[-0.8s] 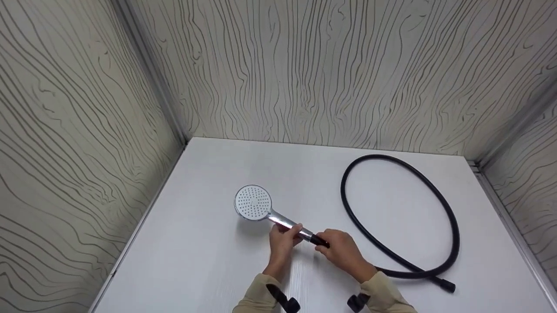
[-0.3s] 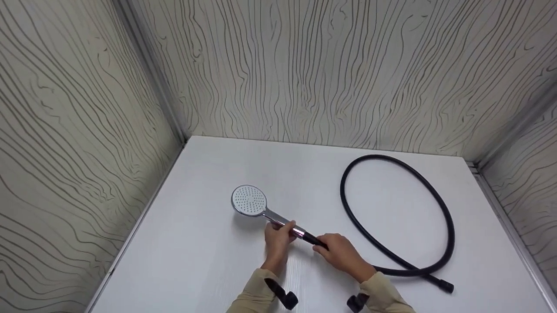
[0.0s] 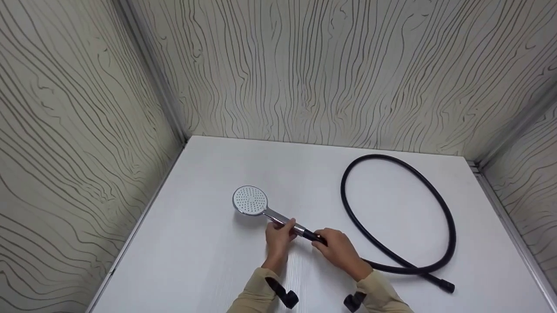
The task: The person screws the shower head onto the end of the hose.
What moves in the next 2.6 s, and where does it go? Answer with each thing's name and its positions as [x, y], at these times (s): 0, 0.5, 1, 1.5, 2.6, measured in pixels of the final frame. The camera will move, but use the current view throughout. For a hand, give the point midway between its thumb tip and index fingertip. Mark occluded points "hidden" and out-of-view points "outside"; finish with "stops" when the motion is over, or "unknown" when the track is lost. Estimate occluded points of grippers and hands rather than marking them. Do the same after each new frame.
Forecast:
left hand: [297, 227] [297, 230] [297, 232] [298, 235] [298, 243]

